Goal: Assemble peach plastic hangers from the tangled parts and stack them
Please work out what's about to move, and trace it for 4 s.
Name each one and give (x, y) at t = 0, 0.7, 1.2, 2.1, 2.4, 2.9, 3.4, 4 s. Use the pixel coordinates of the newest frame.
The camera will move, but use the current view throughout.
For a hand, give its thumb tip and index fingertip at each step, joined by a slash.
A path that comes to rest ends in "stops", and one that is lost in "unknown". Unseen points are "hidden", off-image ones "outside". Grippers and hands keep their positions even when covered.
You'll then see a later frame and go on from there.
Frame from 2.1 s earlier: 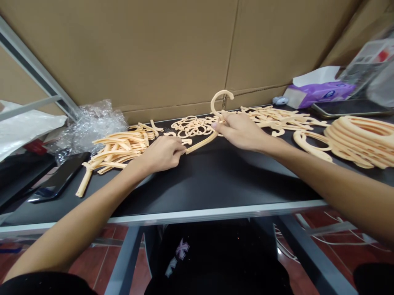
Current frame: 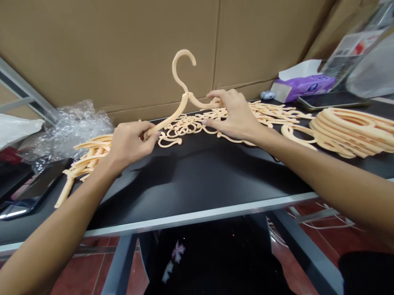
peach folding plastic hanger: (187, 97) (200, 89) (184, 114) (184, 138) (186, 140) (185, 140) (185, 140) (182, 145)
left hand: (156, 134)/(153, 141) (153, 122)/(144, 122) (160, 137)/(164, 127) (167, 137)/(177, 131) (168, 138)/(177, 127) (183, 143)/(177, 130) (187, 145)/(181, 133) (192, 146)/(180, 142)
right hand: (204, 119)/(204, 103) (218, 110)/(217, 116) (209, 123)/(204, 117) (201, 146)/(189, 134) (202, 147)/(187, 128) (199, 146)/(183, 122) (198, 148)/(182, 120) (192, 154)/(179, 125)

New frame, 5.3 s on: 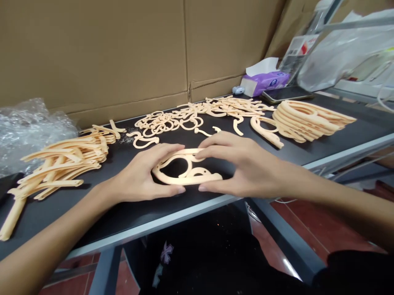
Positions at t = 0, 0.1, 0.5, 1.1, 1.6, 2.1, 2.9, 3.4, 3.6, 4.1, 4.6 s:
peach folding plastic hanger: (186, 167) (205, 162) (284, 123) (272, 127) (267, 128) (263, 130) stops
peach hanger hook: hidden hidden hidden (157, 133) (157, 133) (144, 149) (159, 141) (158, 112) (150, 106) (148, 127) (144, 131)
peach curved hanger arm: hidden hidden hidden hidden hidden hidden (105, 126) (146, 142) (164, 144) (169, 153) (171, 152)
left hand: (183, 188)/(184, 151) (184, 185)/(186, 149) (179, 171)/(180, 149) (170, 163)/(173, 145) (121, 148)/(128, 141) (96, 155)/(112, 149) (112, 127)/(110, 123) (136, 125)/(119, 125) (158, 145)/(143, 142) (164, 158)/(158, 158) (164, 152)/(161, 146)
right hand: (203, 187)/(196, 164) (219, 178)/(215, 157) (275, 131)/(303, 124) (265, 134)/(275, 124) (218, 131)/(219, 128) (162, 151)/(163, 153) (171, 143)/(170, 144) (165, 120)/(160, 121) (162, 120)/(154, 117) (157, 142)/(156, 143) (157, 146)/(153, 149)

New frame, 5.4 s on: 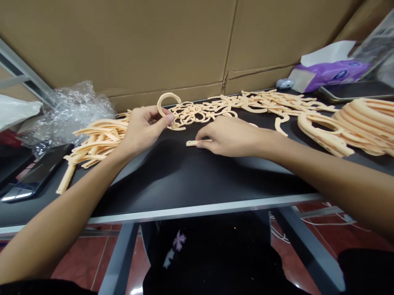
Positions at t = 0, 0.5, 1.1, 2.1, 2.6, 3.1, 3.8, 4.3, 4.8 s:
peach hanger hook: (166, 103) (165, 104) (171, 110) (178, 131) (178, 130) (180, 130) (181, 131) (182, 128) (182, 128)
peach curved hanger arm: (201, 143) (202, 98) (214, 107) (205, 121) stops
left hand: (178, 115)/(173, 121) (175, 114)/(171, 122) (181, 121)/(177, 126) (186, 141)/(183, 142) (186, 141)/(184, 142) (185, 138)/(186, 142) (187, 140)/(186, 143) stops
right hand: (200, 142)/(199, 147) (198, 99)/(200, 106) (200, 90)/(200, 99) (193, 120)/(197, 121) (196, 120)/(199, 124) (203, 118)/(200, 126) (203, 125)/(199, 131) (204, 122)/(202, 127) (203, 120)/(203, 127)

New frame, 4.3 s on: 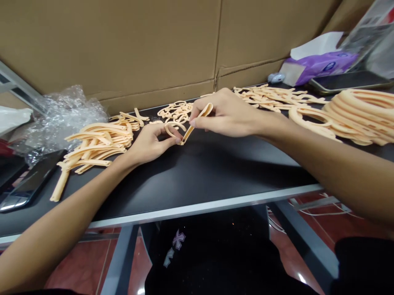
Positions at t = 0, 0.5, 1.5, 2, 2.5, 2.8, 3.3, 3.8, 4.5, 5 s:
peach hanger hook: (174, 129) (174, 128) (174, 126) (135, 91) (163, 104) (179, 100) (177, 104) (177, 105) (180, 98) (182, 117)
peach curved hanger arm: (195, 123) (196, 122) (199, 124) (184, 108) (187, 127) hidden hidden hidden (216, 121) hidden
peach curved hanger arm: hidden hidden hidden hidden hidden hidden hidden hidden (138, 118) (164, 130)
left hand: (181, 140)/(181, 141) (182, 141)/(179, 143) (181, 138)/(179, 141) (161, 105)/(154, 110) (172, 129)/(171, 124) (139, 131)/(150, 127) (104, 145)/(115, 138) (107, 142)/(116, 137) (128, 100)/(109, 95) (162, 131)/(147, 125)
right hand: (194, 122)/(193, 126) (193, 119)/(193, 127) (188, 112)/(193, 118) (197, 84)/(197, 92) (180, 128)/(176, 126) (191, 122)/(193, 127) (192, 125)/(196, 131) (192, 125)/(197, 133) (192, 122)/(193, 126) (190, 135)/(192, 137)

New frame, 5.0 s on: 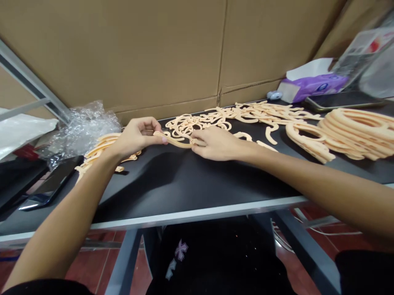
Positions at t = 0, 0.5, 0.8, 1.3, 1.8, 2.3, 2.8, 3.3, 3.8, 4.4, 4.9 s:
left hand: (171, 142)/(158, 136) (187, 145)/(182, 143) (184, 142)/(179, 141) (182, 145)/(178, 140) (182, 146)/(179, 141) (182, 147)/(179, 142) (181, 147)/(178, 143) (182, 147)/(179, 143) (181, 147)/(178, 143) (180, 144)/(176, 142) (179, 142)/(176, 141)
right hand: (195, 145)/(197, 148) (194, 146)/(200, 149) (194, 142)/(197, 150) (198, 144)/(194, 150) (199, 145)/(195, 151) (198, 145)/(195, 149) (198, 145)/(195, 148) (197, 145)/(195, 149) (199, 146)/(197, 151) (195, 146)/(193, 152) (197, 148)/(195, 157)

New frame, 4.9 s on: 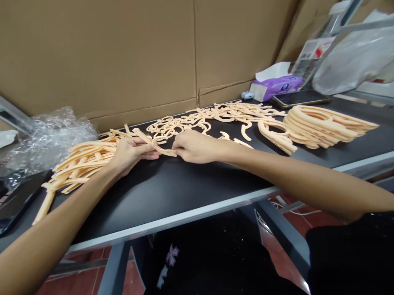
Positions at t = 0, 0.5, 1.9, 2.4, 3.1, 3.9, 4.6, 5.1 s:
peach hanger hook: (166, 138) (166, 139) (141, 96) (136, 101) (126, 103) (143, 110) (143, 112) (134, 117)
peach curved hanger arm: hidden hidden (165, 135) (170, 138) (158, 134) (172, 143) (173, 144) (170, 147)
peach curved hanger arm: (153, 145) (155, 145) (133, 137) (131, 138) (124, 136) (136, 140) (136, 141) (132, 142)
peach hanger end piece: hidden hidden hidden hidden hidden (223, 112) (219, 113) (187, 139)
left hand: (160, 146)/(158, 146) (163, 147)/(160, 146) (151, 131)/(143, 131) (146, 129)/(143, 136) (141, 128)/(137, 134) (153, 135)/(149, 143) (153, 136)/(149, 144) (155, 139)/(135, 150)
right hand: (179, 150)/(179, 160) (181, 152)/(186, 158) (168, 135)/(178, 144) (187, 128)/(184, 133) (186, 134)/(183, 137) (223, 117)/(221, 117) (222, 114)/(218, 116) (186, 133)/(180, 130)

